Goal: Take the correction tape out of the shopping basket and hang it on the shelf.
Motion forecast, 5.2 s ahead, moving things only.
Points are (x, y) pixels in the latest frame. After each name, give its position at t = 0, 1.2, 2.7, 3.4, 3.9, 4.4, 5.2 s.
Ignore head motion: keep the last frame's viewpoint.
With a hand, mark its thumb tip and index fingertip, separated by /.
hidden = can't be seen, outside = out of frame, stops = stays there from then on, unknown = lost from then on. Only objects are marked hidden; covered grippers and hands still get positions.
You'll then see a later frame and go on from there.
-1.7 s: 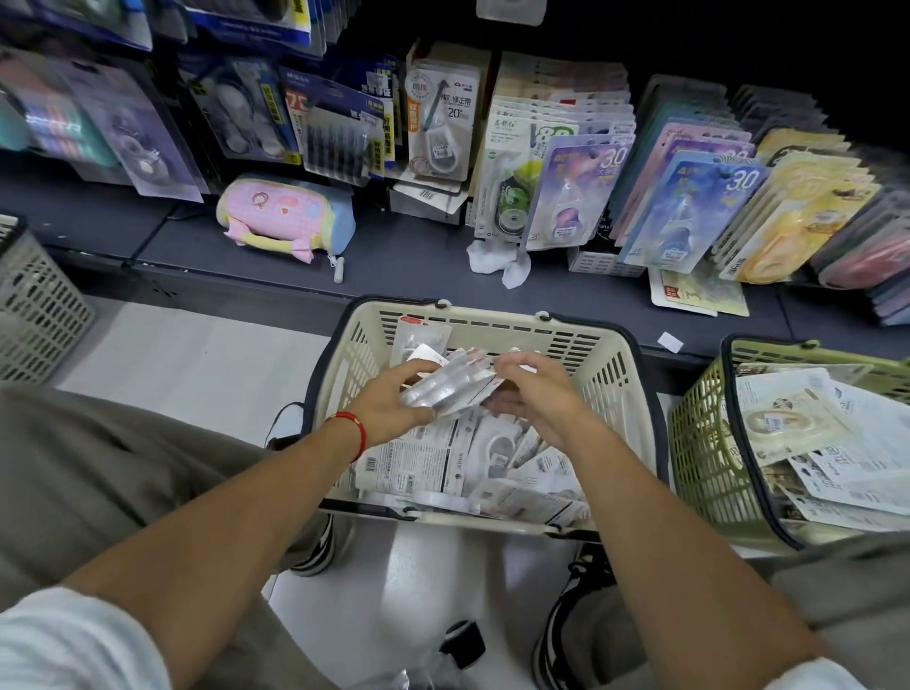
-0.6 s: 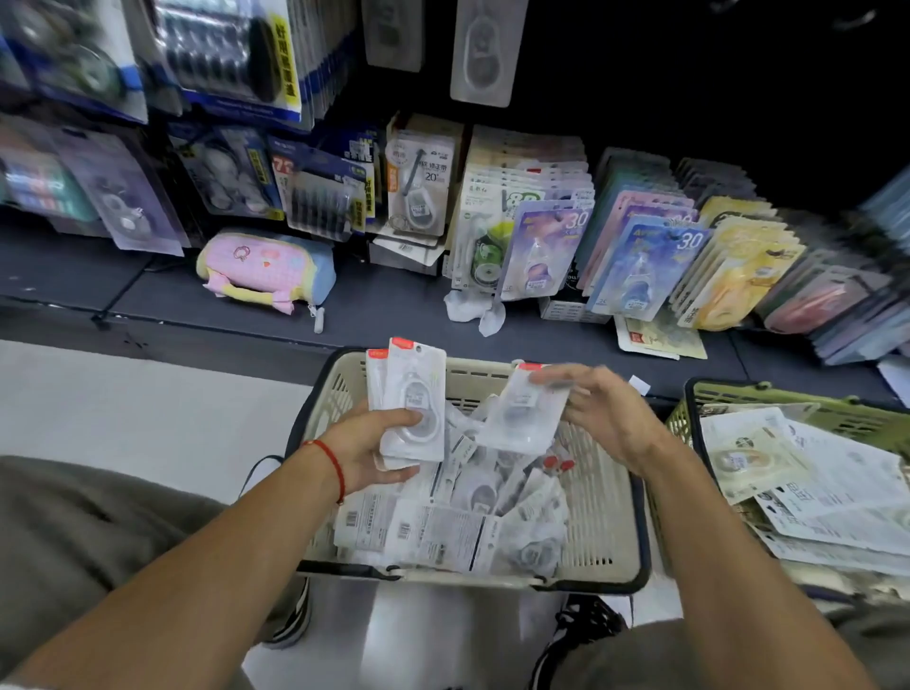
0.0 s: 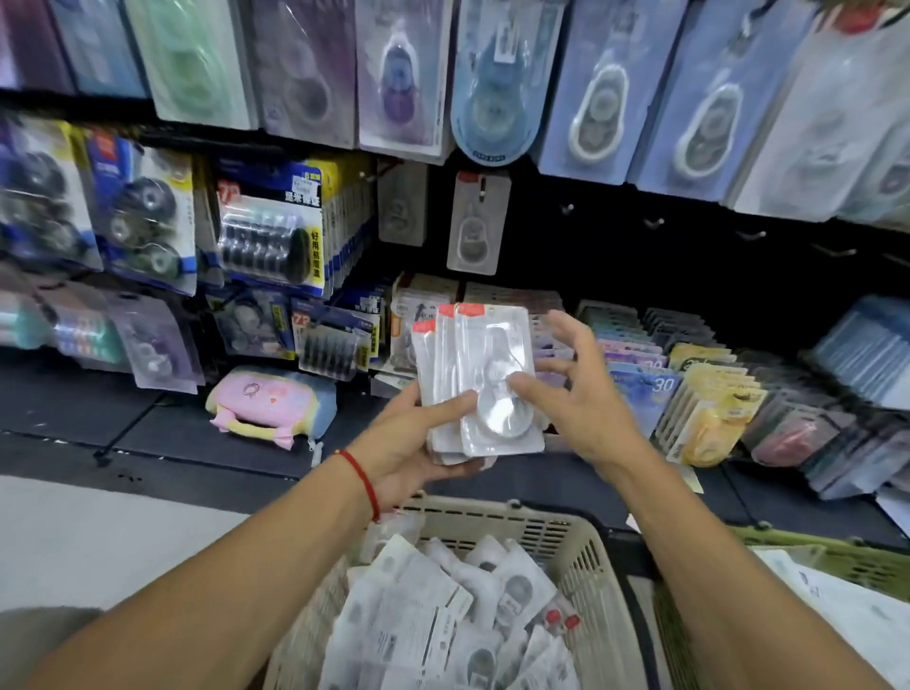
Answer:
white correction tape pack: (498, 378) (485, 261) (475, 229) hidden hidden hidden hidden
white correction tape pack: (449, 381) (402, 274) (401, 283) (484, 259) (481, 251) hidden hidden
white correction tape pack: (427, 384) (352, 269) (357, 282) (394, 295) (394, 275) (474, 262) (473, 239)
left hand: (479, 401)/(470, 374) (412, 298)/(380, 270) (414, 296)/(394, 278) (396, 304)/(394, 283) (393, 299)/(385, 279) (435, 323)/(424, 271) (341, 305)/(339, 250)
right hand: (511, 372)/(546, 309) (491, 279)/(503, 289) (481, 305)/(485, 309) (500, 271)/(498, 266) (496, 291)/(507, 286) (482, 279)/(482, 274) (465, 312)/(479, 261)

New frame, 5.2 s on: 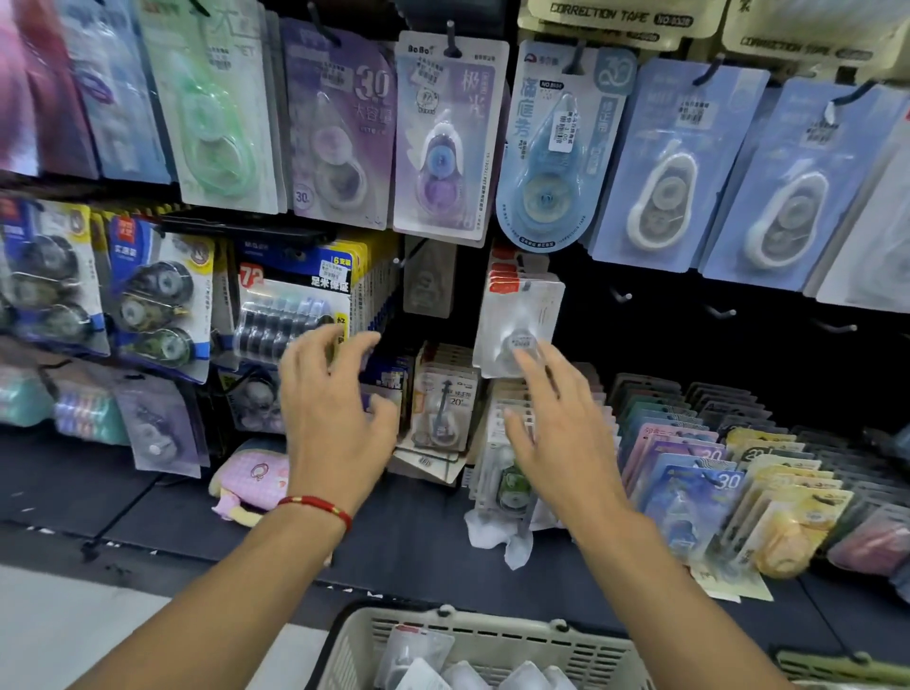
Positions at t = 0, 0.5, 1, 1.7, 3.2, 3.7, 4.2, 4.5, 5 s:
white correction tape pack: (518, 326) (499, 308) (506, 353) stops
white correction tape pack: hidden hidden hidden hidden (371, 680) (359, 666) outside (316, 665) (368, 645)
left hand: (370, 403)/(369, 341) (349, 431)/(344, 353) (388, 604)/(422, 572) outside outside outside/(369, 681) outside outside/(336, 667) outside/(382, 654)
right hand: (509, 408)/(524, 351) (501, 363)/(495, 306) (506, 523)/(499, 515) outside outside outside outside/(473, 687) outside outside

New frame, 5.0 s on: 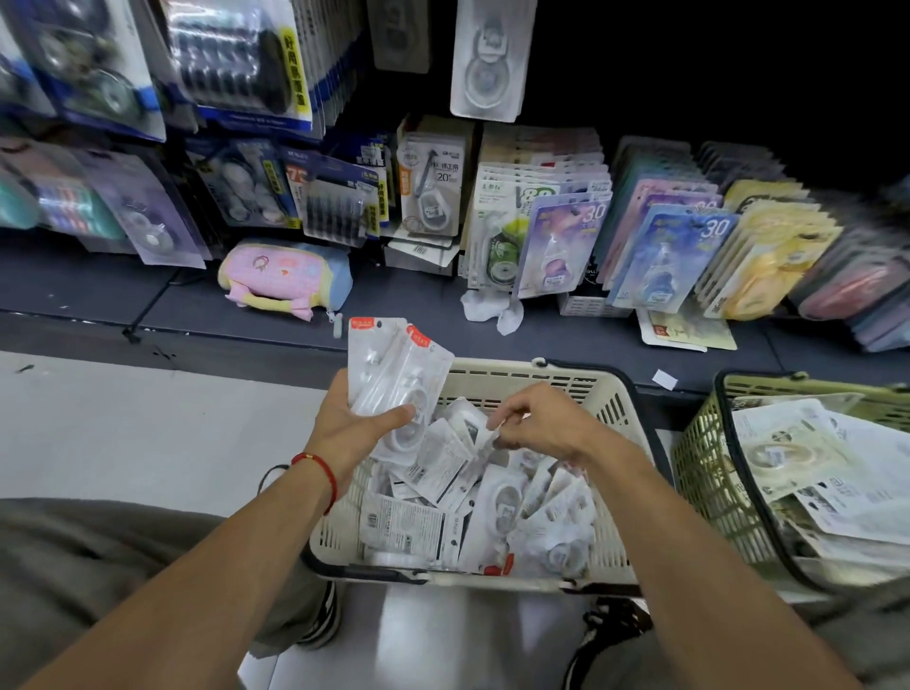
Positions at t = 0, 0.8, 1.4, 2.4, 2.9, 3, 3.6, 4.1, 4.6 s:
white correction tape pack: (476, 452) (548, 188) outside outside outside outside hidden hidden hidden
white correction tape pack: (409, 396) (470, 226) (419, 104) (380, 71) (440, 90) (470, 74) (500, 59) outside hidden
white correction tape pack: hidden (447, 212) (377, 77) (332, 49) (377, 71) (384, 87) (380, 85) (464, 82) (495, 49)
white correction tape pack: (371, 363) (419, 213) (343, 89) (289, 62) (333, 85) (327, 90) (315, 83) (376, 122) (376, 112)
left hand: (416, 408)/(384, 371) (498, 246)/(462, 205) (433, 119)/(360, 58) (401, 81)/(317, 23) (434, 98)/(363, 58) (415, 93)/(356, 60) (398, 94)/(342, 56) (415, 127)/(388, 89) (403, 124)/(373, 87)
right hand: (500, 435)/(494, 437) (560, 173)/(565, 205) (516, 74)/(523, 60) (508, 72)/(517, 93) (456, 104)/(455, 120) (482, 82)/(488, 91) (500, 115)/(532, 118) (484, 91)/(489, 86) (523, 38)/(530, 39)

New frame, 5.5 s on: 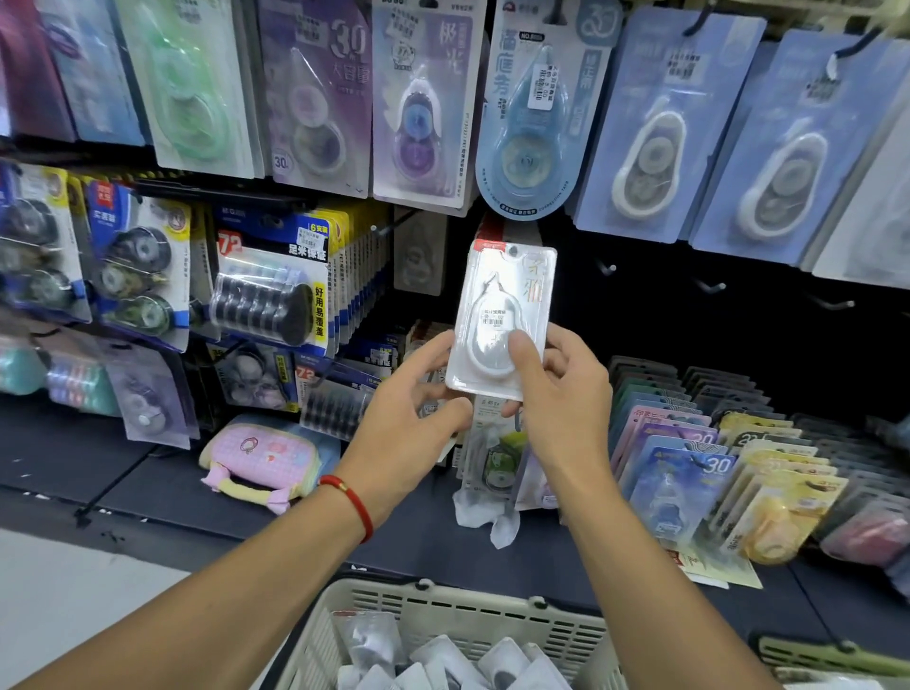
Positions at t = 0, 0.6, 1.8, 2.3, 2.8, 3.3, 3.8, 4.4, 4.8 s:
white correction tape pack: (502, 319) (503, 309) (537, 397) stops
beige shopping basket: (455, 642) (455, 642) outside outside outside stops
left hand: (466, 407)/(480, 334) (466, 408)/(470, 334) outside/(321, 612) outside/(407, 633) outside outside outside/(497, 680) outside outside
right hand: (518, 332)/(521, 323) (488, 381)/(489, 326) outside/(677, 660) outside/(750, 681) outside outside outside outside outside

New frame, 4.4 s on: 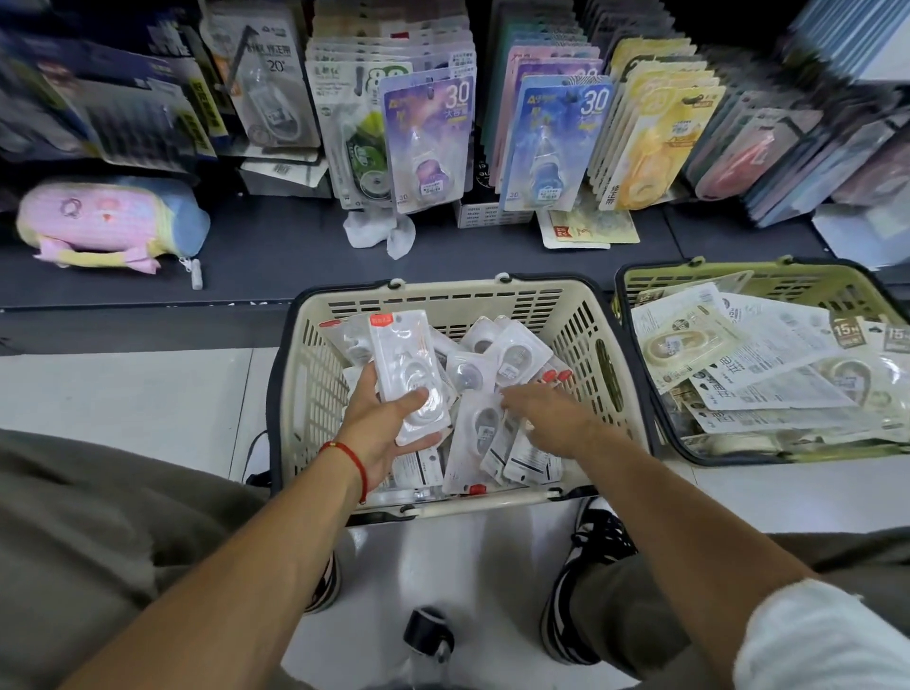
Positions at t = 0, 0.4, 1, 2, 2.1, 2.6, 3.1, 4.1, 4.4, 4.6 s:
white correction tape pack: hidden hidden hidden (506, 452) (496, 447) (478, 307) (501, 33) outside outside outside
white correction tape pack: hidden hidden (481, 321) (409, 381) (410, 379) (427, 284) outside outside outside outside
white correction tape pack: (409, 374) (408, 375) (422, 348) hidden hidden hidden hidden hidden hidden hidden
left hand: (429, 395)/(410, 359) (427, 397)/(406, 359) (437, 370)/(428, 331) (431, 400)/(406, 369) (430, 399)/(403, 363) (466, 326)/(449, 278) (444, 61)/(435, 29) outside outside outside
right hand: (536, 426)/(505, 399) (545, 428)/(523, 409) (483, 333)/(507, 325) (529, 457)/(521, 428) (528, 449)/(521, 425) (502, 316)/(481, 272) outside/(493, 55) outside outside outside

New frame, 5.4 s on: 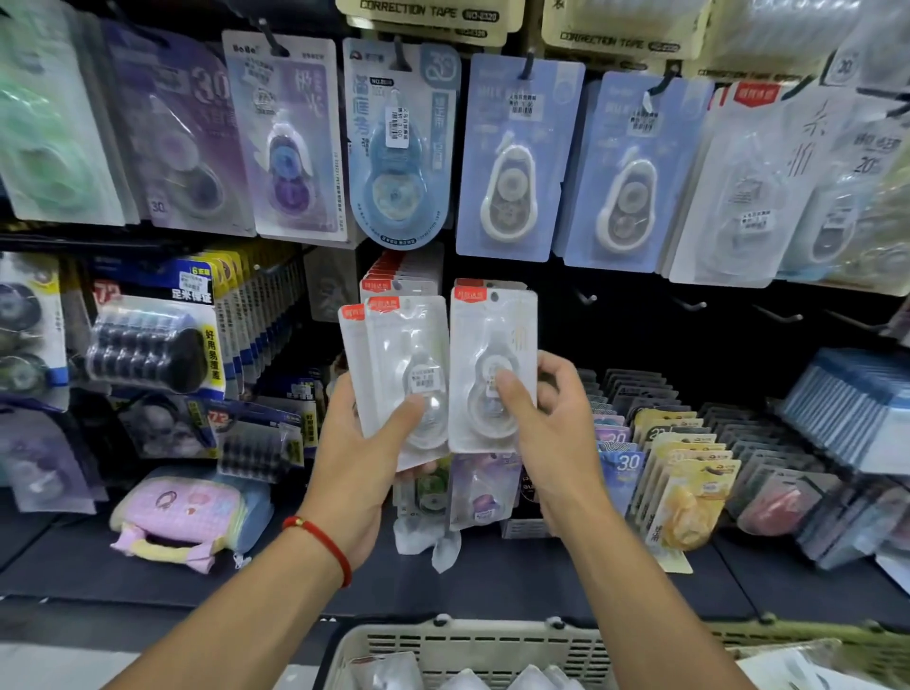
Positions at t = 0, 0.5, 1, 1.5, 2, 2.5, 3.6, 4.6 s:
white correction tape pack: (492, 368) (494, 355) (493, 330) hidden hidden hidden hidden hidden
white correction tape pack: (408, 377) (394, 365) (430, 379) (494, 361) (489, 359) (507, 326) hidden hidden
white correction tape pack: (358, 370) (338, 358) (370, 363) (388, 375) (383, 371) (443, 376) (478, 321) (481, 313)
left hand: (420, 395)/(397, 359) (405, 388)/(377, 355) (434, 397)/(398, 363) (409, 405)/(390, 369) (400, 404)/(382, 374) (440, 418)/(420, 377) (425, 426)/(422, 346) outside
right hand: (498, 371)/(516, 357) (498, 345)/(518, 337) (462, 389)/(458, 390) (506, 368)/(509, 367) (507, 364)/(507, 363) (446, 406)/(444, 391) (471, 402)/(466, 356) outside

